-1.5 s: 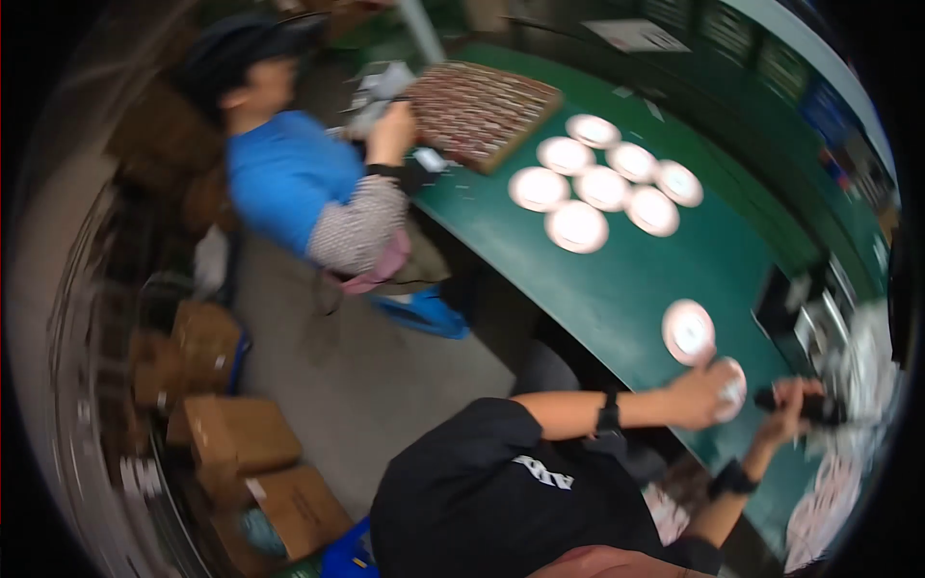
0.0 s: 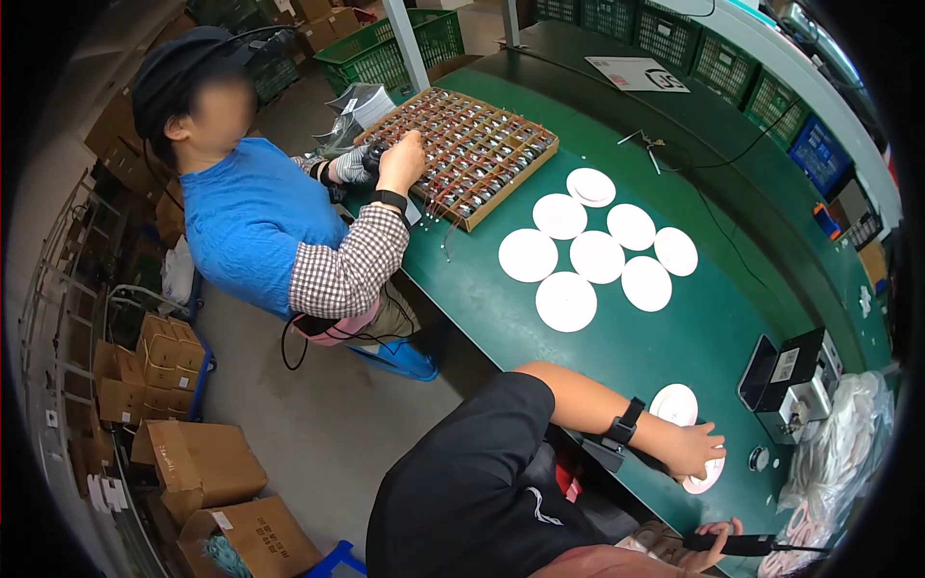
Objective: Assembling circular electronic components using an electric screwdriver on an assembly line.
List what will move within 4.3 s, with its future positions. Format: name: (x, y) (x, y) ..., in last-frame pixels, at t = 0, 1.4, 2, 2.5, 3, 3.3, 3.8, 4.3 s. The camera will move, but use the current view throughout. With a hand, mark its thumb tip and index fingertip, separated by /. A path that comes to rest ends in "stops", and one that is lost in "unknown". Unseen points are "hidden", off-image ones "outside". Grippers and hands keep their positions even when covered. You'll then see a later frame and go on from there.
left hand: (679, 485)/(692, 476) (680, 481)/(694, 475) (679, 483)/(693, 476) (681, 480)/(695, 474) (680, 480)/(695, 474) (678, 480)/(695, 474) (668, 473)/(697, 471) (720, 514)/(748, 514)

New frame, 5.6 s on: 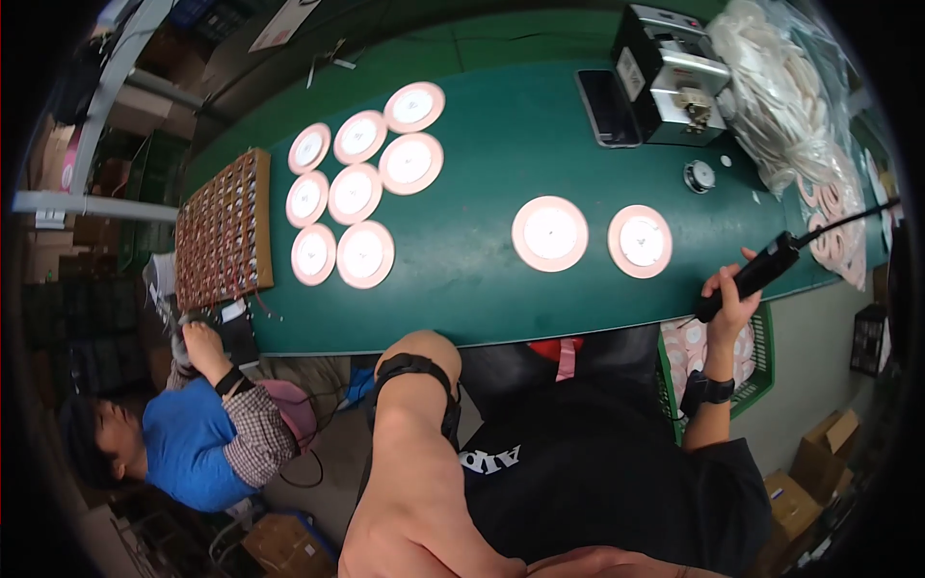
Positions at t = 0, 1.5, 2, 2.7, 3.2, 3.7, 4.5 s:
left hand: outside outside outside outside (295, 122)/(279, 117) (326, 157)/(299, 142) (318, 143)/(286, 142)

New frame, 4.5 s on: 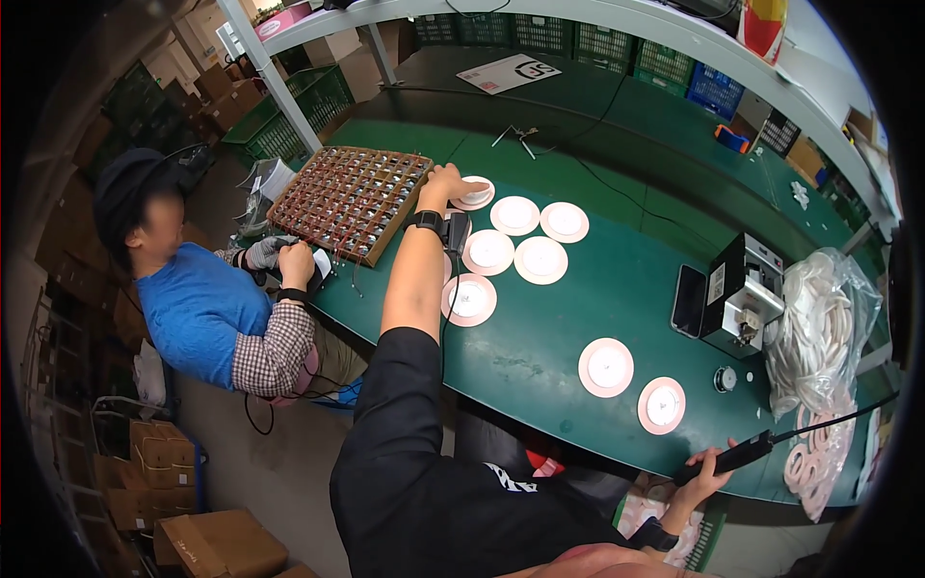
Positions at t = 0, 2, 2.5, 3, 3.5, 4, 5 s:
left hand: (478, 193)/(453, 172) (471, 208)/(482, 182) (468, 210)/(483, 183) (463, 209)/(485, 184) (466, 210)/(481, 183) (472, 211)/(482, 185) (487, 274)/(471, 237)

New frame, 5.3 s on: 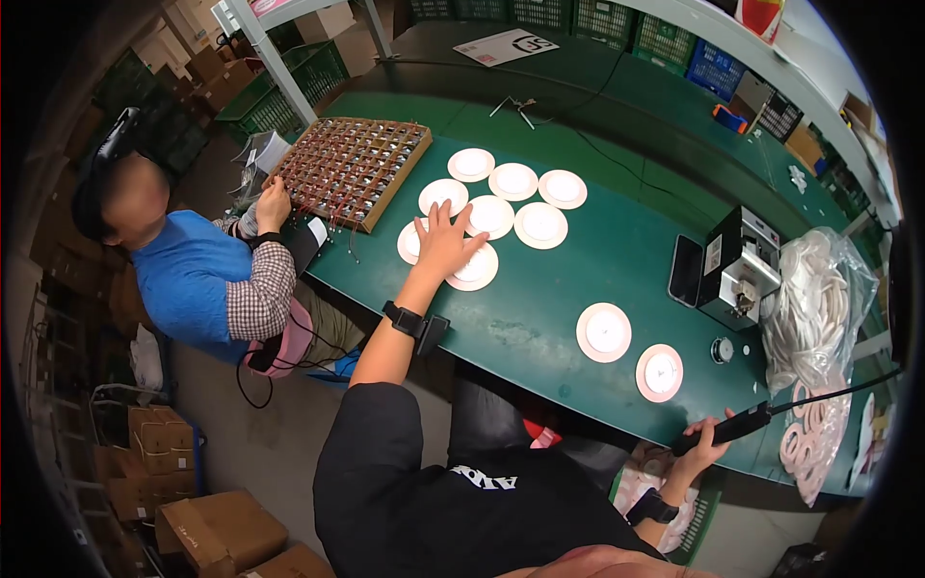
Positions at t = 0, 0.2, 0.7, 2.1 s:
left hand: (485, 238)/(467, 205) (488, 233)/(472, 202) (489, 239)/(477, 212) (490, 272)/(471, 245)

